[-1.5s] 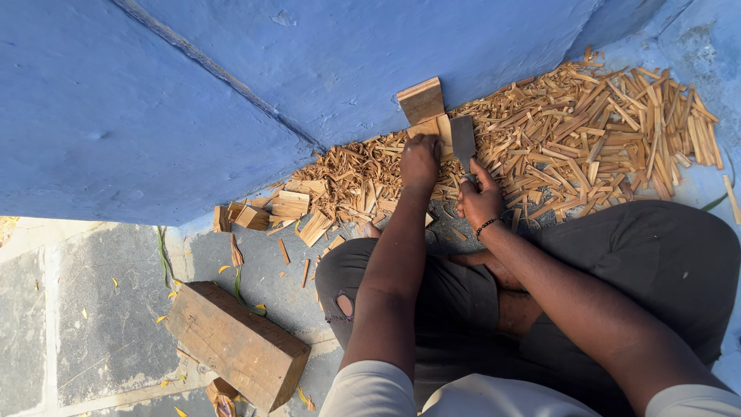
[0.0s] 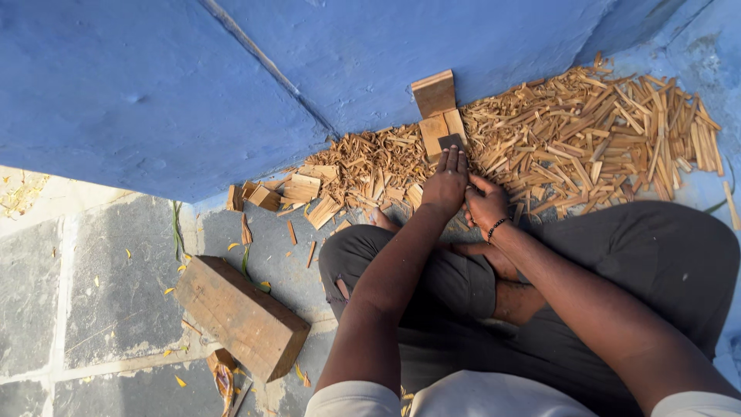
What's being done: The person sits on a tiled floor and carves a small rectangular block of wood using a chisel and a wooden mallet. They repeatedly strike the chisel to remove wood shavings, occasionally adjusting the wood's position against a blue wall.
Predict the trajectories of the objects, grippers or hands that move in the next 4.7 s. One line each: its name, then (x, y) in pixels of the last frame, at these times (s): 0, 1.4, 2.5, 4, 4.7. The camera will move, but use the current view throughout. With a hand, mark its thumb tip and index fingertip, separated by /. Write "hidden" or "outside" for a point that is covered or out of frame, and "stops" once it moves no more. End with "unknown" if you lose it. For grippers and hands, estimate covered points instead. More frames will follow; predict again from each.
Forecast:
wide-blade chisel: (456, 156) (454, 148) (491, 141) (455, 149) (449, 153)
left hand: (460, 179)/(461, 149) (458, 168)/(458, 140) (449, 135)/(453, 128) (463, 171)/(456, 140) (456, 172)/(452, 143)
right hand: (466, 189)/(463, 175) (467, 176)/(464, 162) (482, 163)/(489, 148) (466, 184)/(465, 164) (465, 186)/(461, 172)

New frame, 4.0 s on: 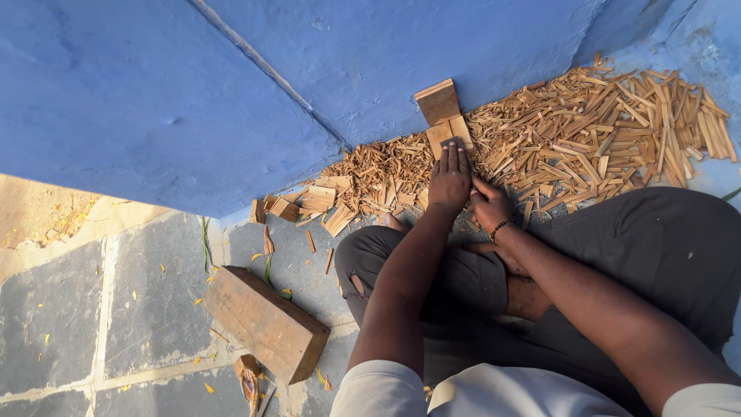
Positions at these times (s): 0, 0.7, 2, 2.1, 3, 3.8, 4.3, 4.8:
wide-blade chisel: (459, 160) (453, 164) (456, 151) (454, 153) (455, 160) (451, 162) (452, 154) (491, 152)
left hand: (468, 180)/(458, 151) (461, 181)/(455, 155) (460, 165)/(455, 135) (459, 165)/(454, 136) (462, 180)/(457, 152) (459, 173)/(453, 148) (454, 168)/(452, 143) (434, 146)/(429, 129)
right hand: (472, 192)/(470, 173) (471, 194)/(467, 181) (468, 180)/(467, 169) (468, 181)/(469, 171) (467, 192)/(463, 182) (470, 195)/(467, 184) (475, 189)/(474, 179) (495, 172)/(497, 156)

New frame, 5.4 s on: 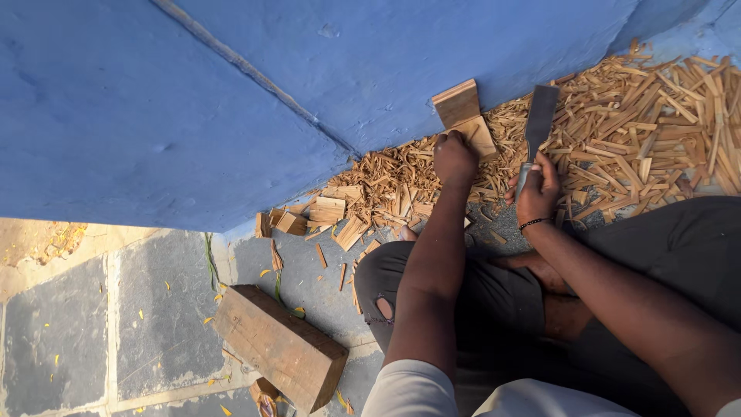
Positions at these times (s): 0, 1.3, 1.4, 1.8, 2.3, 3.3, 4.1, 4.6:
wide-blade chisel: (534, 141) (508, 152) (507, 153) (503, 159) (497, 162) (473, 158) (487, 171) (498, 162)
left hand: (465, 143)/(462, 138) (476, 140)/(473, 141) (471, 142)/(463, 143) (481, 140)/(467, 145) (478, 160)/(472, 130) (480, 167)/(469, 141) (455, 143)/(458, 134) (473, 140)/(459, 144)
right hand: (534, 167)/(532, 153) (513, 173)/(509, 160) (513, 175)/(510, 161) (510, 179)/(507, 167) (503, 183)/(502, 172) (492, 182)/(489, 174) (496, 189)/(495, 177) (505, 180)/(503, 170)

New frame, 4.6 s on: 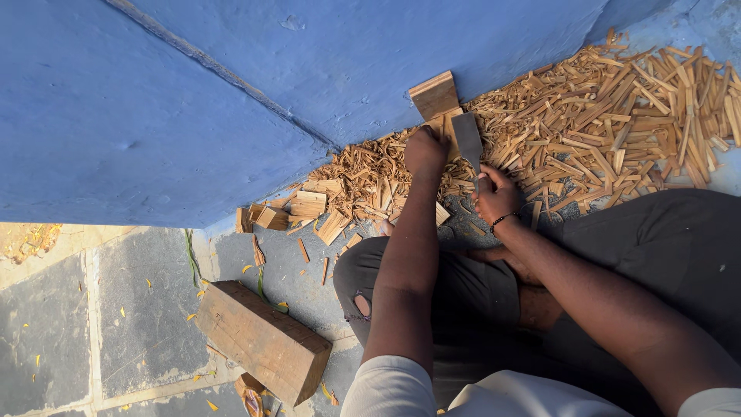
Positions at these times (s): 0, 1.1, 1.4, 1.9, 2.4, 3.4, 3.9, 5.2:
wide-blade chisel: (474, 159) (476, 159) (473, 159) (459, 152) (456, 149) (455, 144) (491, 151) (469, 159)
left hand: (448, 137)/(435, 141) (455, 137)/(442, 142) (453, 150)/(439, 135) (474, 178)/(460, 146) (462, 167)/(457, 140) (460, 157)/(455, 133) (455, 138)/(443, 129) (452, 141)/(439, 112)
right hand: (480, 177)/(479, 166) (481, 177)/(480, 166) (478, 177)/(478, 166) (475, 183)/(472, 175) (473, 179)/(467, 170) (471, 176)/(465, 173) (490, 173)/(488, 161) (471, 182)/(470, 170)

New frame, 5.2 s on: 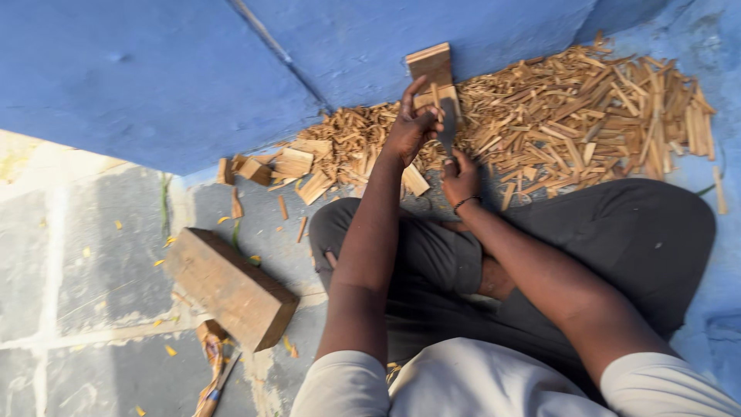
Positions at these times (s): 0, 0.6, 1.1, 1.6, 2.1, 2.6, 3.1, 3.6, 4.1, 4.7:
wide-blade chisel: (448, 139) (473, 147) (460, 145) (441, 122) (449, 131) (447, 133) (440, 135) (461, 130) (455, 133) (453, 138)
small flat wooden stick: hidden hidden hidden hidden hidden hidden (563, 132) (433, 108) stops
left hand: (435, 114)/(426, 84) (343, 162)/(338, 147) (353, 181)/(347, 171) (513, 116)/(515, 102) (539, 137)/(545, 127) (551, 147)/(562, 140) (557, 134)/(562, 113) (434, 119)/(430, 116) (431, 120)/(433, 116) (440, 123)/(439, 116)
right hand: (447, 161)/(448, 149) (471, 164)/(477, 153) (457, 167)/(465, 151) (441, 165)/(446, 152) (449, 159)/(458, 140) (449, 158)/(455, 139) (442, 159)/(446, 147) (457, 152)/(466, 138) (455, 156)/(462, 142) (451, 161)/(457, 147)

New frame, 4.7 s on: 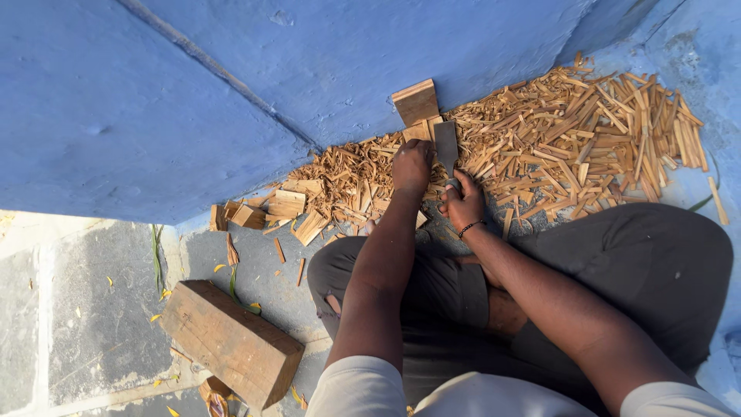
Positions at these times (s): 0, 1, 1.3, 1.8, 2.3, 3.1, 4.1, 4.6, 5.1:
wide-blade chisel: (448, 163) (436, 163) (440, 163) (440, 164) (435, 159) (441, 171) (451, 160) (437, 108) (443, 107)
left hand: (434, 152)/(432, 144) (444, 193)/(440, 161) (441, 185)/(441, 157) (440, 183)/(444, 151) (445, 185)/(445, 156) (442, 182)/(447, 155) (429, 148)/(432, 136) (426, 140)/(428, 131) (430, 143)/(433, 135)
right hand: (448, 187)/(453, 172) (447, 201)/(444, 181) (447, 196)/(445, 177) (446, 199)/(447, 182) (448, 195)/(448, 182) (455, 200)/(452, 190) (473, 143)/(455, 162) (428, 95)/(433, 89) (433, 87)/(449, 96)

